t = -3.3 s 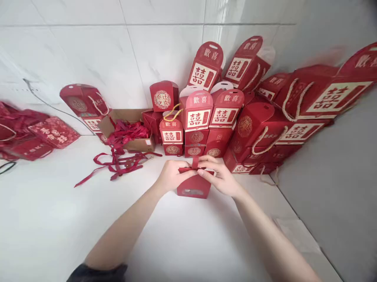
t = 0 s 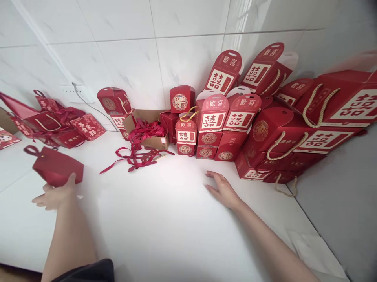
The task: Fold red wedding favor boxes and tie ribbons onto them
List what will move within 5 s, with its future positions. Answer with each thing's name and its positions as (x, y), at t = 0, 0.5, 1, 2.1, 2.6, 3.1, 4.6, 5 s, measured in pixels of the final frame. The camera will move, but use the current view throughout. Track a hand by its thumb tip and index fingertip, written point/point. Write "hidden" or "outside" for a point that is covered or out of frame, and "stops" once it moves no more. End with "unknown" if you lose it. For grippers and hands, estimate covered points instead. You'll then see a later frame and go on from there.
red tapered gift box with ribbon loop: (58, 166) (67, 150) stops
small red favor box with rope handles: hidden hidden hidden hidden hidden hidden (206, 208) (209, 218)
left hand: (79, 171)/(57, 184) (99, 168)/(77, 166) (143, 165)/(137, 161) (157, 163)/(156, 160) (156, 164)/(157, 163) (159, 163)/(158, 161) (200, 211)/(206, 207) (203, 225)/(207, 227)

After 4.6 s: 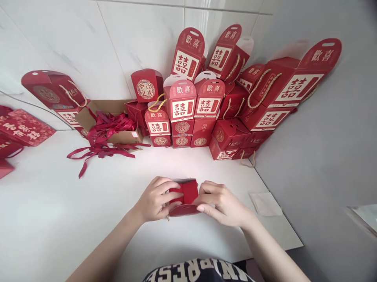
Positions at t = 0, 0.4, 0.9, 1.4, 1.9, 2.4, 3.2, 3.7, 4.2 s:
small red favor box with rope handles: (183, 197) (186, 205) (187, 208) (183, 194) (179, 182) stops
long red satin ribbon: hidden hidden hidden hidden hidden (83, 166) (152, 185) (187, 165) (213, 201)
red satin ribbon: hidden hidden hidden hidden (84, 154) (76, 156) (114, 162) (144, 167) (144, 167)
left hand: (178, 201)/(183, 197) (182, 213)/(185, 214) (177, 218)/(187, 209) (172, 198)/(168, 178) (176, 193)/(175, 177) (93, 165)/(85, 167) (153, 187)/(152, 177) (179, 185)/(184, 187) (183, 262)/(169, 270)
right hand: (196, 209)/(193, 210) (178, 226)/(194, 212) (217, 228)/(209, 211) (187, 205)/(182, 190) (185, 196)/(180, 180) (192, 189)/(189, 179) (153, 191)/(149, 170) (196, 150)/(187, 162) (263, 124)/(253, 131)

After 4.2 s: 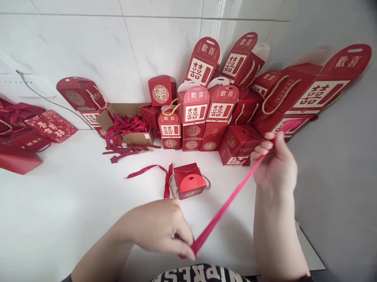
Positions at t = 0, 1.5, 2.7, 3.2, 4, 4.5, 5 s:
long red satin ribbon: (227, 204) (217, 231) (219, 231) (218, 230) (207, 220) stops
left hand: (195, 263)/(181, 268) (192, 174)/(190, 182) (196, 176)/(191, 186) (196, 176)/(195, 181) (185, 174)/(189, 164) (177, 166)/(181, 163) (179, 163)/(180, 166)
right hand: (281, 130)/(270, 137) (195, 184)/(190, 201) (194, 186)/(199, 197) (197, 184)/(200, 192) (197, 169)/(195, 168) (189, 174)/(184, 175) (187, 171)/(182, 172)

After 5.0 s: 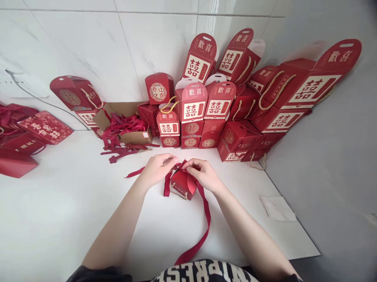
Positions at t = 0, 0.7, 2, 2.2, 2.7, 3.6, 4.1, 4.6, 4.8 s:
long red satin ribbon: (207, 213) (208, 209) (184, 175) (186, 175) (188, 175) (188, 175) (186, 154) (186, 162) (194, 159)
left hand: (179, 160)/(180, 163) (174, 158)/(172, 164) (152, 169)/(151, 166) (170, 183)/(164, 181) (170, 174)/(157, 184) (148, 155)/(147, 147) (185, 147)/(179, 150) (193, 151)/(185, 153) (190, 162)/(187, 154)
right hand: (188, 168)/(183, 169) (213, 168)/(210, 170) (226, 164)/(227, 158) (221, 164)/(220, 161) (231, 164)/(231, 163) (231, 136)/(244, 122) (190, 148)/(195, 138) (192, 147)/(195, 141) (199, 145)/(206, 140)

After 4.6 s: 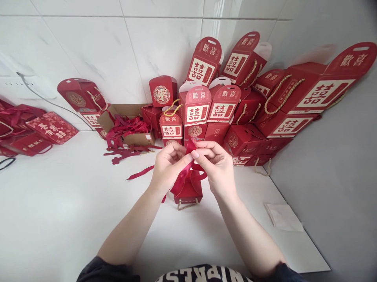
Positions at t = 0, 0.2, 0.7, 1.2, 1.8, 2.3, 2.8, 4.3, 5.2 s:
small red favor box with rope handles: (188, 188) (188, 188) (194, 193) (196, 195) (196, 192) (195, 194) (196, 195) (192, 196) (192, 194)
long red satin ribbon: (188, 167) (197, 165) (199, 165) (202, 163) (197, 174) (198, 176) (204, 178) (193, 188) (197, 189)
left hand: (195, 156)/(187, 158) (193, 167)/(190, 159) (192, 195)/(200, 178) (195, 192)/(199, 188) (197, 189)/(199, 188) (197, 189)/(199, 189) (197, 188)/(200, 188) (195, 184)/(197, 185) (191, 183)/(193, 183)
right hand: (195, 152)/(198, 146) (203, 151)/(209, 145) (207, 141)/(215, 136) (214, 135)/(222, 130) (208, 170)/(204, 175) (200, 176)/(201, 180) (218, 177)/(222, 175) (202, 197)/(201, 199) (197, 182)/(194, 183)

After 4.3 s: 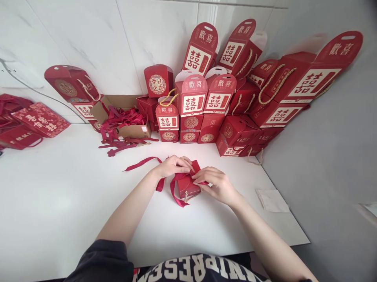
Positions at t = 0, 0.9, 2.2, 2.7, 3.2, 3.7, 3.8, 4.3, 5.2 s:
long red satin ribbon: (188, 175) (193, 177) (193, 173) (195, 173) (195, 174) (198, 175) (198, 175) (198, 174) (197, 168)
right hand: (197, 183)/(196, 185) (193, 170)/(190, 171) (197, 171)/(193, 166) (197, 168)/(192, 164) (198, 168)/(194, 164) (204, 160)/(202, 161) (203, 162)/(202, 162) (197, 171)/(199, 172) (202, 169)/(199, 161)

